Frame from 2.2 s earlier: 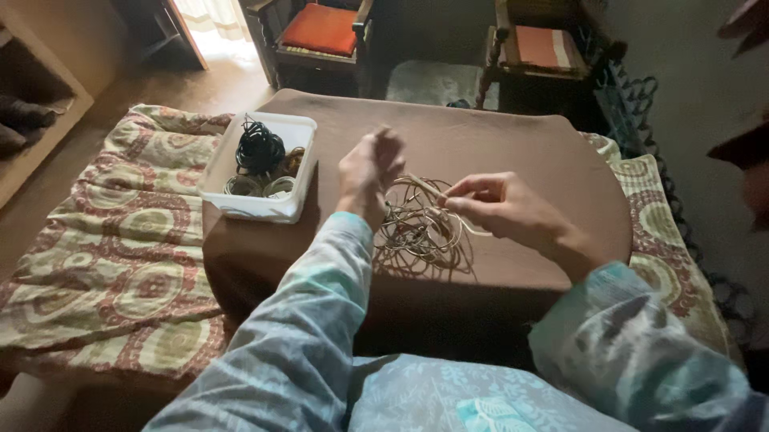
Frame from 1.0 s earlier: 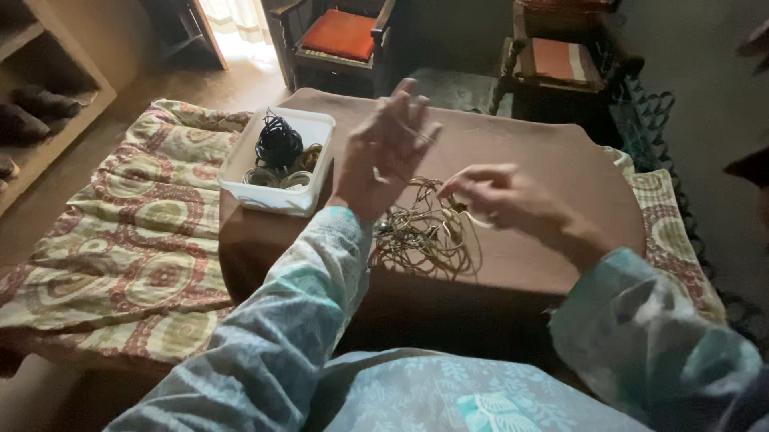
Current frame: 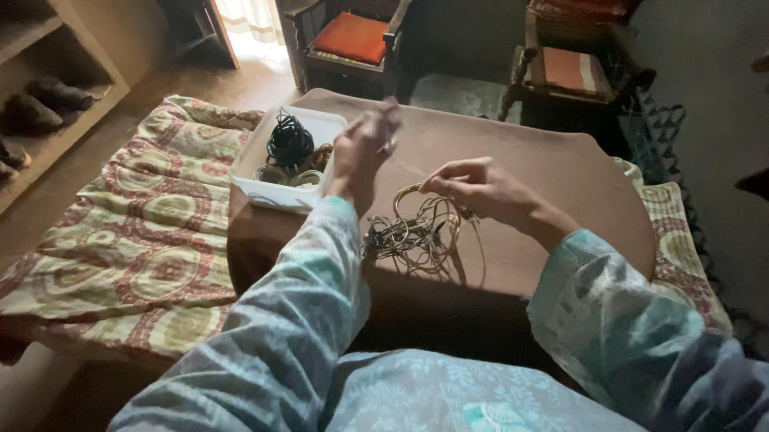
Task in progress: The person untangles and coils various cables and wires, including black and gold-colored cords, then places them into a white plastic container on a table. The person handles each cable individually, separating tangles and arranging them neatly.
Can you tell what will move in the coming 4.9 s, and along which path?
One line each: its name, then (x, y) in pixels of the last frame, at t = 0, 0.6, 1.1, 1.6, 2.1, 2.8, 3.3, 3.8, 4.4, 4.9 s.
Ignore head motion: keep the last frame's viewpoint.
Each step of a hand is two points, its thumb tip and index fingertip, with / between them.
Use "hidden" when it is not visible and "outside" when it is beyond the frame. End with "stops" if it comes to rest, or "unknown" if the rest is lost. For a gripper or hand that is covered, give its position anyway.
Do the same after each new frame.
white cable: (387, 142) (400, 131) (454, 198) (435, 204) (436, 224) (428, 236) (429, 230) (396, 214) (381, 237) (333, 204)
left hand: (376, 116)/(391, 107) (379, 104)/(400, 93) (460, 169)/(472, 192) (428, 172)/(439, 187) (434, 187)/(444, 207) (415, 203)/(423, 219) (408, 195)/(422, 211) (372, 193)/(382, 202) (350, 218)/(372, 227) (299, 206)/(328, 206)
right hand: (438, 188)/(427, 191) (441, 194)/(436, 216) (502, 146)/(489, 160) (452, 195)/(451, 173) (444, 215)/(440, 212) (460, 216)/(449, 219) (457, 232)/(452, 225) (441, 215)/(436, 204) (407, 240)/(397, 233) (355, 198)/(348, 198)

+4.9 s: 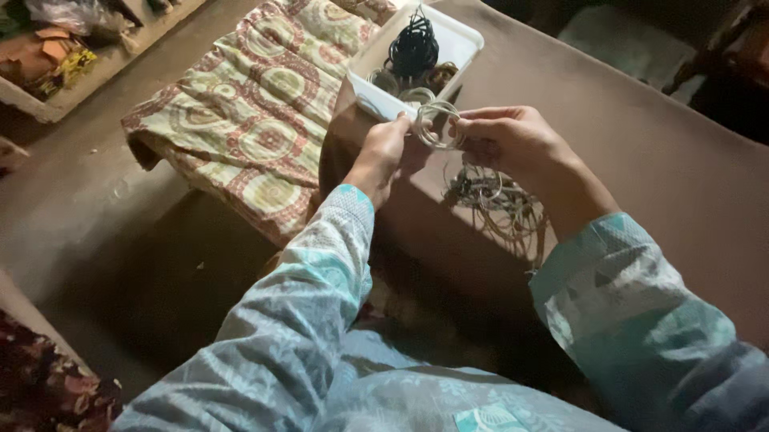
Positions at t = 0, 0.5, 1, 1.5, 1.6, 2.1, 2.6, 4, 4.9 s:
white cable: (437, 125) (402, 41) (382, 76) (381, 72) (379, 69) (373, 68) (375, 48) (384, 56) (372, 67)
left hand: (402, 115)/(430, 126) (362, 54)/(382, 70) (345, 57)/(360, 67) (362, 66)/(356, 66) (362, 66)/(356, 66) (367, 71)/(357, 60) (370, 46)/(360, 42) (371, 44)/(364, 49) (359, 64)/(355, 61)
right hand: (467, 124)/(457, 122) (426, 41)/(422, 44) (404, 72)/(403, 71) (399, 71)/(397, 67) (396, 69)/(395, 66) (387, 64)/(387, 65) (392, 39)/(389, 45) (399, 53)/(395, 62) (382, 67)/(389, 71)

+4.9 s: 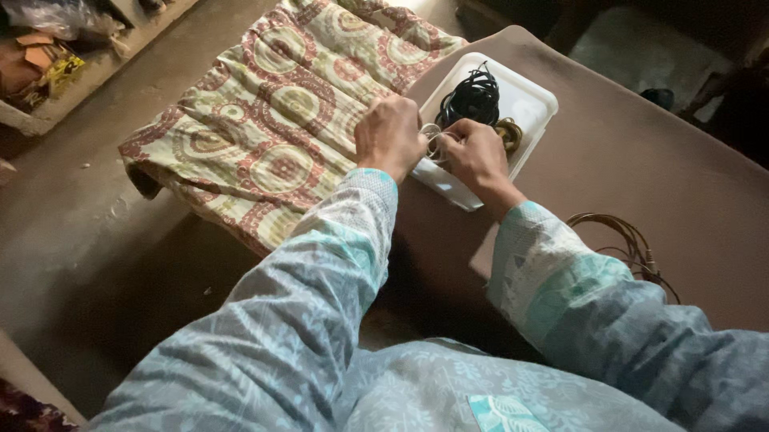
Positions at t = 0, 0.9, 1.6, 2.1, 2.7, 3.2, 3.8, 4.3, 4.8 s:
gold-colored cable: (613, 240) (613, 240) (626, 245) (641, 253) outside outside (768, 329) outside (692, 309)
tangled gray and black earphone wires: (532, 280) (532, 280) (532, 280) (589, 267) (686, 258) (724, 271) (662, 202) (617, 151) (629, 207)
left hand: (415, 136)/(411, 132) (410, 116)/(407, 109) (577, 221)/(577, 206) (582, 209)/(579, 203) (538, 112)/(531, 93) (594, 197)/(592, 197) (734, 195)/(756, 210) (667, 166)/(668, 175) (695, 196)/(684, 211)
right hand: (441, 137)/(446, 137) (455, 142)/(454, 132) (633, 272)/(646, 265) (645, 286)/(654, 276) outside (699, 276)/(663, 284) (741, 253)/(712, 235) outside (678, 237)/(664, 232)

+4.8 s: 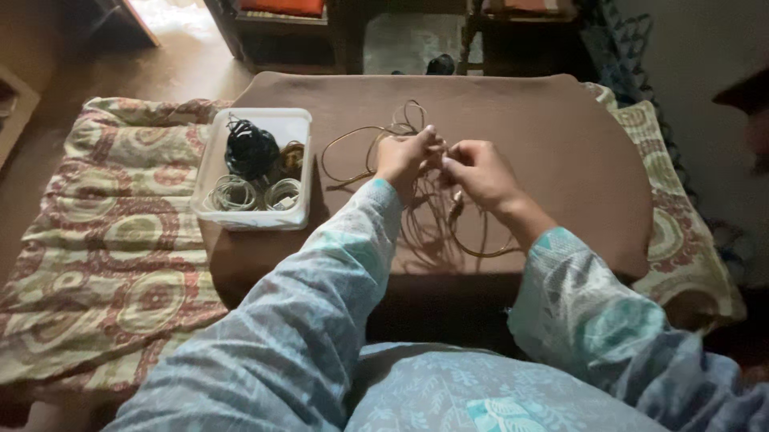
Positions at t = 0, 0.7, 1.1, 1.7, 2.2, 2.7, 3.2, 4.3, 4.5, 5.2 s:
gold-colored cable: (457, 204) (524, 144) (498, 151) (495, 167) (530, 168) (536, 172) (528, 186) (495, 204) (489, 211) (468, 208)
tangled gray and black earphone wires: (415, 156) (393, 173) (419, 170) (402, 195) (395, 145) (402, 189) (391, 180) (424, 181) (421, 188) (412, 147)
left hand: (434, 126)/(440, 139) (387, 146)/(369, 146) (420, 135)/(417, 131) (398, 168)/(392, 161) (407, 165)/(377, 131) (393, 200)/(368, 175) (413, 189)/(381, 200) (398, 147)/(407, 158) (419, 158)/(410, 160) (388, 135)/(392, 135)
right hand: (440, 159)/(438, 161) (699, 74)/(681, 58) (525, 152)/(515, 121) (492, 102)/(476, 103) (641, 137)/(633, 145) (502, 187)/(484, 174) (427, 194)/(417, 197) (470, 167)/(456, 178) (433, 162)/(433, 178) (495, 136)/(474, 143)

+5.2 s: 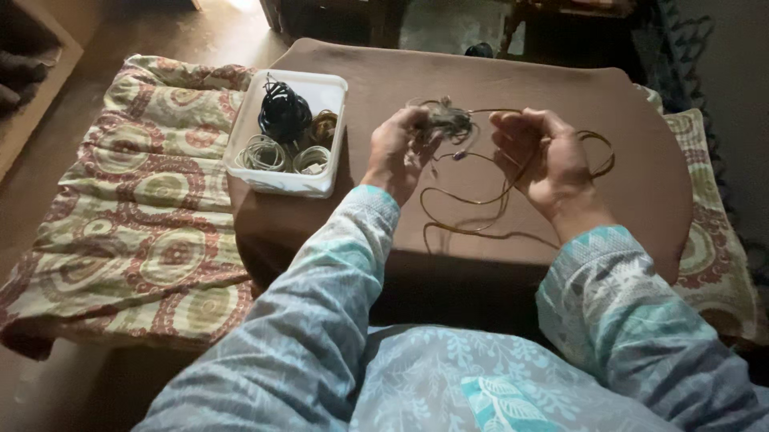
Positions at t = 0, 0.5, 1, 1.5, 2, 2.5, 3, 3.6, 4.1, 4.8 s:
gold-colored cable: (499, 186) (497, 200) (485, 201) (503, 198) (505, 193) (499, 196) (492, 197) (502, 188) (555, 183) (490, 176)
tangled gray and black earphone wires: (442, 124) (443, 134) (432, 133) (437, 132) (453, 134) (459, 138) (455, 140) (473, 139) (463, 143) (476, 174)
left hand: (420, 108)/(423, 108) (417, 138)/(422, 116) (396, 139)/(400, 121) (400, 134)/(411, 115) (428, 136)/(437, 112) (431, 113)/(444, 122) (432, 127)/(439, 119) (426, 121)/(434, 127) (424, 134)/(429, 135) (395, 157)/(387, 158)
right hand: (533, 114)/(511, 120) (496, 123)/(475, 146) (486, 134)/(477, 129) (488, 131)/(481, 127) (491, 125)/(479, 130) (478, 131)/(479, 128) (448, 147)/(449, 141) (484, 139)/(487, 134) (462, 135)/(468, 137) (532, 155)/(545, 128)

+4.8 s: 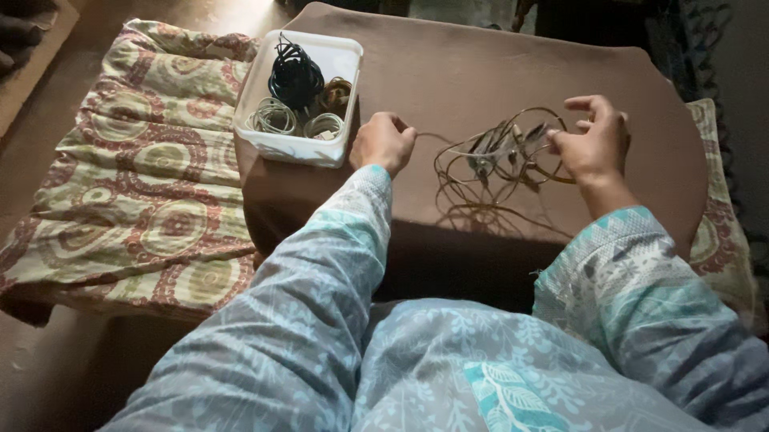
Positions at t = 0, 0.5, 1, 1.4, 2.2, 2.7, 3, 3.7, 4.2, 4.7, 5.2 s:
gold-colored cable: (511, 156) (538, 156) (541, 161) (535, 157) (570, 148) (542, 148) (567, 150) (542, 157) (526, 134) (505, 136) (504, 165)
tangled gray and black earphone wires: (495, 154) (481, 157) (473, 149) (462, 141) (417, 112) (434, 143) (430, 152) (462, 148) (447, 138) (432, 142) (426, 164)
left hand: (412, 132)/(403, 132) (404, 127)/(394, 123) (489, 104)/(481, 109) (478, 95)/(488, 81) (395, 136)/(366, 94) (432, 146)/(397, 94) (430, 145)/(395, 101) (482, 109)/(463, 102) (436, 94)/(449, 89) (434, 111)/(431, 105) (476, 99)/(477, 115)
right hand: (555, 136)/(571, 107) (532, 120)/(530, 126) (513, 89)/(492, 92) (531, 89)/(506, 103) (716, 103)/(690, 114) (535, 122)/(520, 111) (457, 135)/(459, 134) (492, 102)/(480, 100) (507, 76)/(490, 70) (500, 77)/(483, 65) (502, 112)/(488, 105)

